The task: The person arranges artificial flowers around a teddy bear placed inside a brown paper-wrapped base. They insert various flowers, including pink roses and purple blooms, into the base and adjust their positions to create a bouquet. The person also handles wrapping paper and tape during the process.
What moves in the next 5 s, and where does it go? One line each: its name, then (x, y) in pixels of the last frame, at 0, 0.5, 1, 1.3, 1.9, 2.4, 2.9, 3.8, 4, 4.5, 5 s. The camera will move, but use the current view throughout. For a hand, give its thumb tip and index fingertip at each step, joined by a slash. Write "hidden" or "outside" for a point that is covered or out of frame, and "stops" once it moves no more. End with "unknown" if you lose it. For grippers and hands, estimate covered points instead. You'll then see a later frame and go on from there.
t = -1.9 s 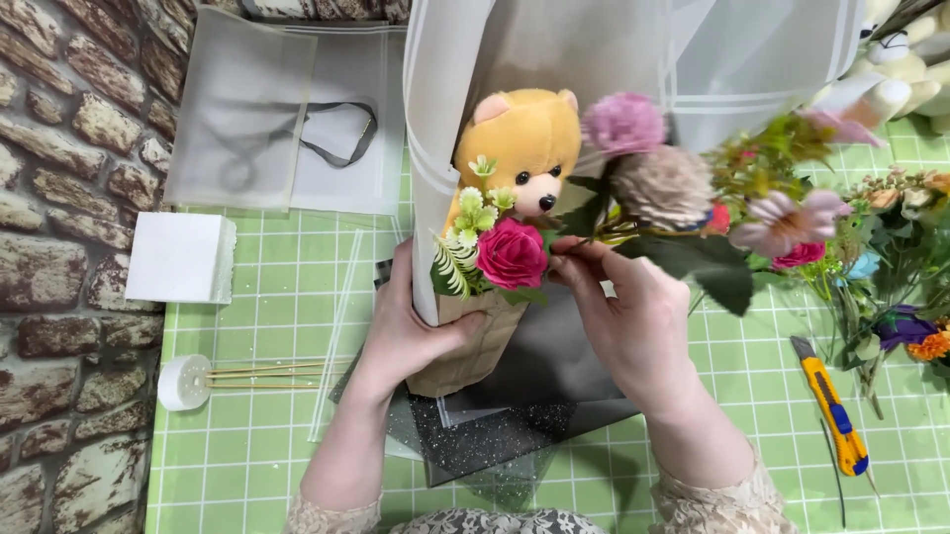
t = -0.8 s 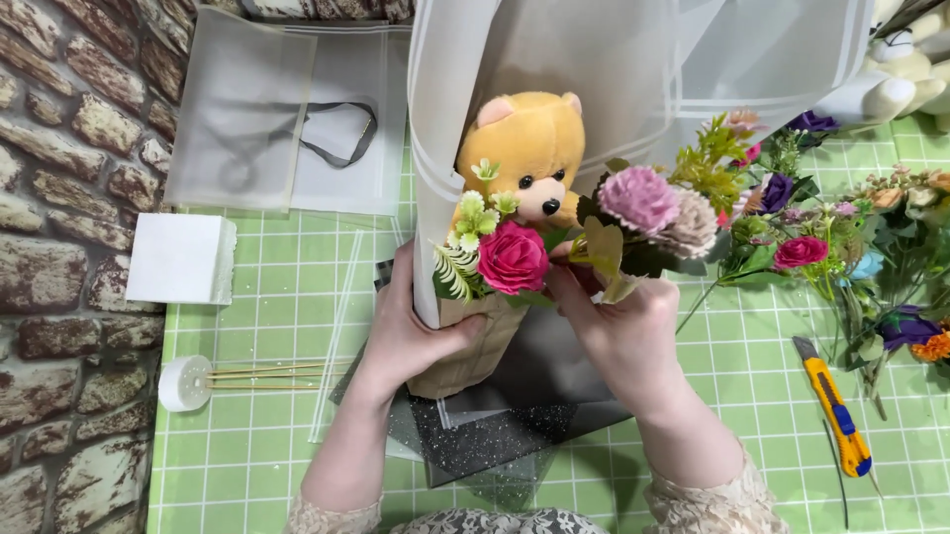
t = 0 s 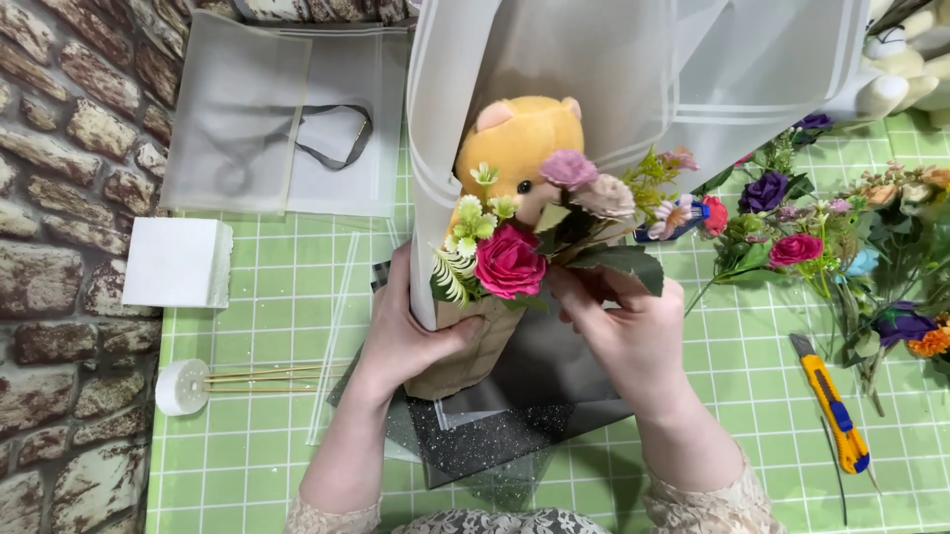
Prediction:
teddy bear bouquet in brown paper base: (502, 255) (496, 252) (500, 256) (505, 259) (518, 268) (518, 258) stops
sprig of lilac and beige artificial flowers: (609, 211) (586, 221) (584, 232) (594, 224) (583, 253) (589, 230) (648, 258) (630, 371) (615, 370) (711, 254) (533, 238)
right hand: (554, 266)/(563, 282) (534, 297)/(540, 300) (544, 291)/(554, 313) (533, 279)/(553, 280) (540, 296)/(551, 311) (535, 295)/(553, 293) (572, 274)/(579, 256) (518, 299)/(517, 278) (532, 312)/(524, 293) (591, 313)/(621, 262) (568, 301)/(577, 294)

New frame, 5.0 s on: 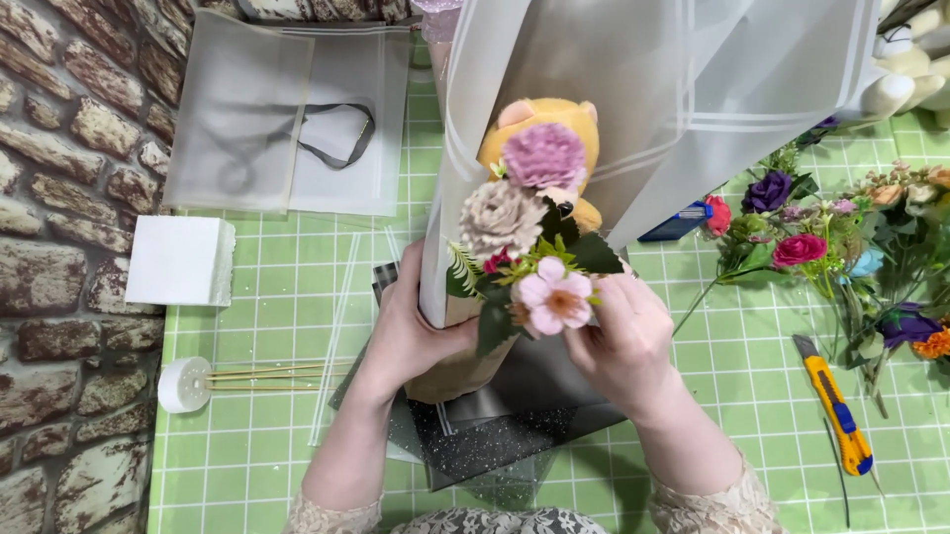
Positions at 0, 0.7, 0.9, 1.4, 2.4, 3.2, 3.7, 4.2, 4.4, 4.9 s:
sprig of lilac and beige artificial flowers: (534, 237) (546, 302) (600, 306) (703, 323) (719, 199) (741, 202) (724, 213) (652, 199) (675, 185) (717, 180)
right hand: (569, 300)/(578, 294) (587, 290)/(593, 267) (577, 280)/(579, 259) (562, 276)/(553, 278) (557, 279)/(561, 275) (564, 282)/(571, 290) (558, 287)/(573, 294) (545, 295)/(561, 298) (554, 293)/(561, 291) (574, 279)/(569, 276)

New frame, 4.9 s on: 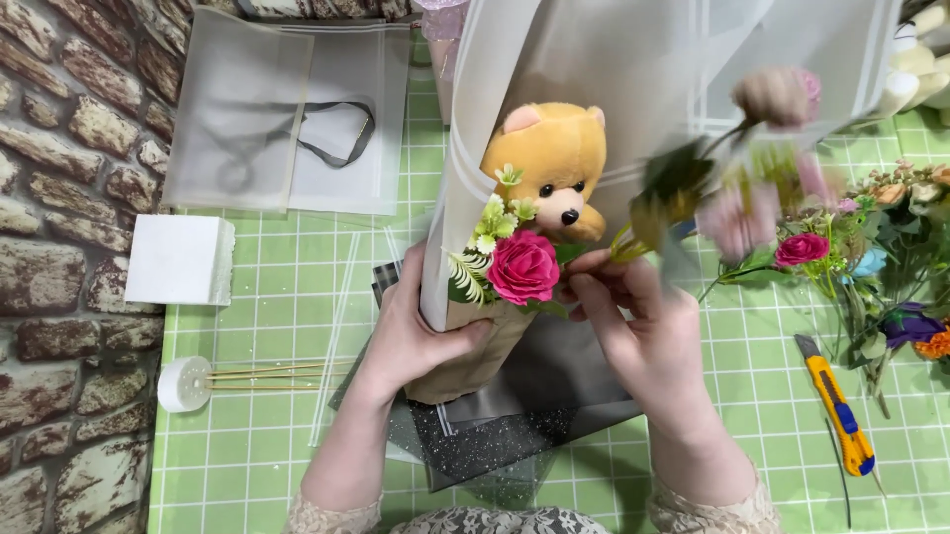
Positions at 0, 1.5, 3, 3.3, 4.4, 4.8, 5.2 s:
teddy bear bouquet in brown paper base: (517, 258) (493, 279) (492, 276) stops
sprig of lilac and beige artificial flowers: (720, 178) (692, 252) (615, 304) (615, 281) (611, 283) (616, 299) (582, 278)
left hand: (493, 329)/(454, 239) (526, 313)/(521, 287) (453, 399)/(448, 326) (450, 398)/(451, 327) (449, 392)/(450, 329) stops
right hand: (574, 278)/(570, 275) (560, 286)/(560, 283) (513, 300)/(520, 301) (503, 296)/(512, 294) (498, 296)/(510, 298) (507, 303)/(515, 296) (484, 300)/(498, 306)

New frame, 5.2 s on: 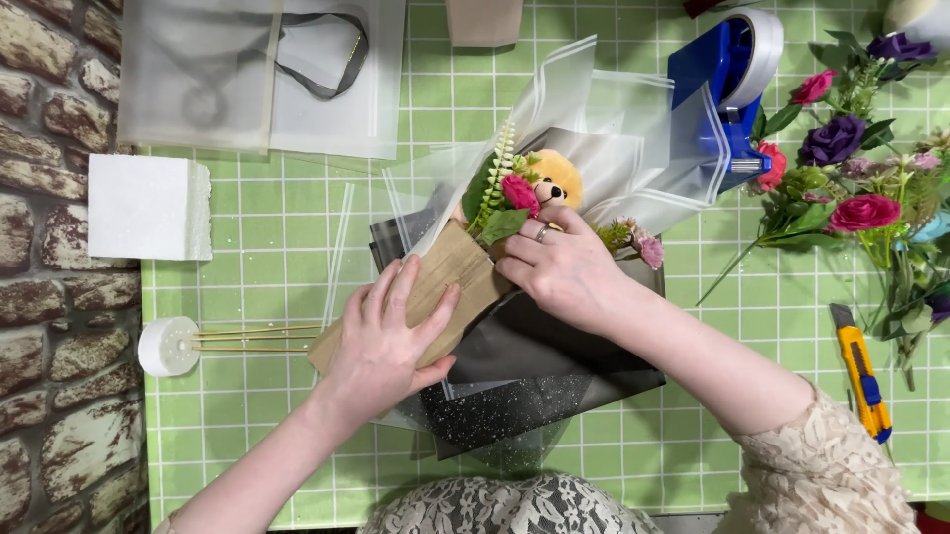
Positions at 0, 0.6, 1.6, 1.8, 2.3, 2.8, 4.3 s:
sprig of lilac and beige artificial flowers: (613, 240) (597, 227) (573, 226) (571, 231) (557, 250) (554, 239) hidden
right hand: (499, 262)/(514, 268) (499, 268)/(507, 265) (520, 248)/(526, 246) (533, 249)/(548, 255) (553, 246)/(554, 247) (579, 222)/(588, 199) (504, 255)/(515, 262)

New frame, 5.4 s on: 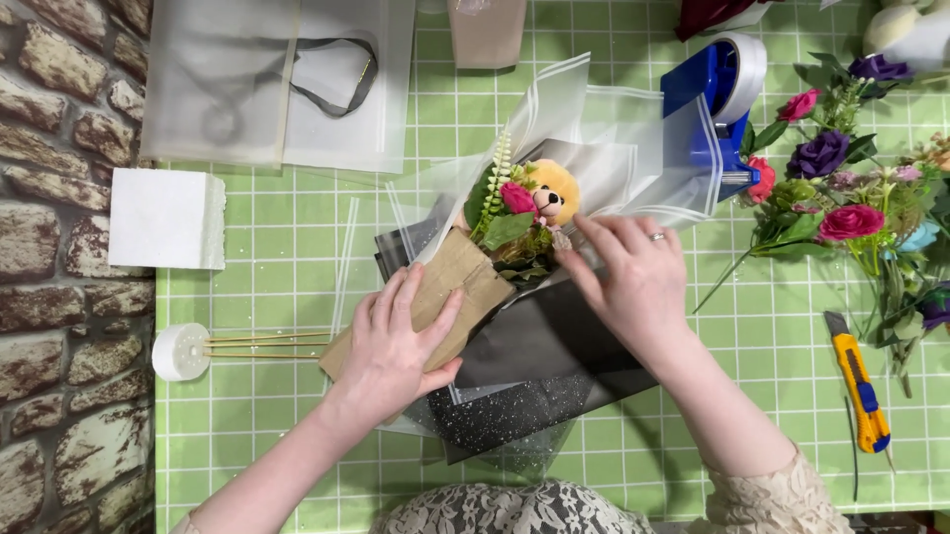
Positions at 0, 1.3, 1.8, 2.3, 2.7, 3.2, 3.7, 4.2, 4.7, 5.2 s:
teddy bear bouquet in brown paper base: (505, 233) (532, 217) (550, 161) (547, 134) (548, 128) (540, 127) (534, 131) (539, 111) (551, 110) (564, 122)
sprig of lilac and beige artificial flowers: (537, 246) (630, 265) (662, 212) (642, 180) (641, 175) (625, 159) (602, 166) (607, 135) (621, 129) (654, 146)
left hand: (461, 358)/(462, 293) (493, 300)/(429, 216) (533, 257)/(481, 180) (535, 245)/(484, 171) (540, 241)/(489, 173) (534, 235)/(485, 167) (534, 238)/(482, 159) (537, 236)/(487, 157) (540, 235)/(488, 159) (539, 232)/(476, 154)
right hand: (563, 252)/(573, 224) (592, 288)/(637, 230) (566, 261)/(571, 254) (637, 214)/(690, 170) (605, 227)/(661, 169) (593, 240)/(596, 227) (613, 212)/(628, 187) (655, 184)/(672, 150) (612, 168)/(633, 178) (631, 196)/(651, 195)

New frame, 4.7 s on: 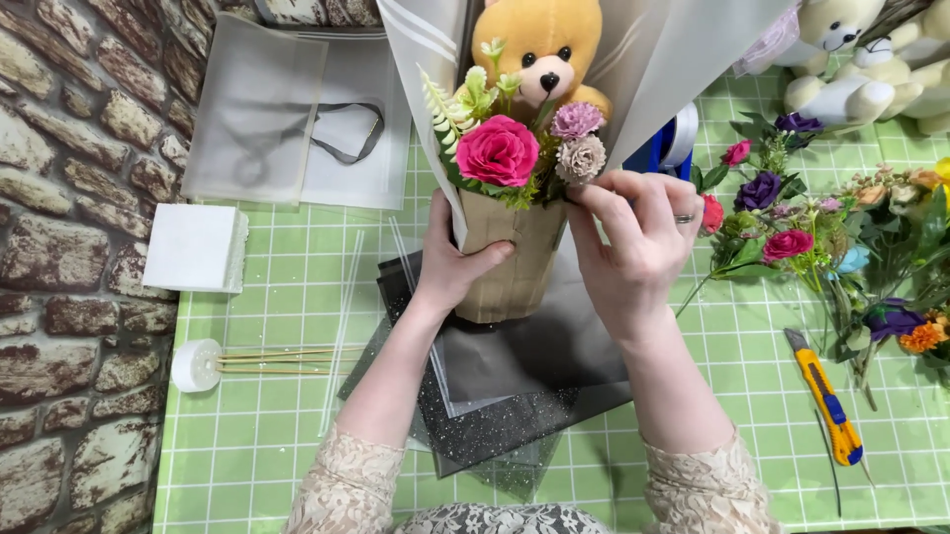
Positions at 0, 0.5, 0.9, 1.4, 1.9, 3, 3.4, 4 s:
teddy bear bouquet in brown paper base: (522, 148) (534, 158) (539, 152) (521, 142) (540, 159) (523, 151) (530, 177) (540, 186)
sprig of lilac and beige artificial flowers: (570, 154) (593, 164) (602, 162) (575, 148) (602, 169) (581, 162) (591, 190) (597, 200)
right hand: (567, 184)/(581, 188) (580, 202)/(596, 202) (538, 228)/(528, 240) (581, 204)/(573, 219) (535, 227)/(535, 237) (569, 199)/(557, 206) (603, 193)/(602, 186) (622, 210)/(661, 181)

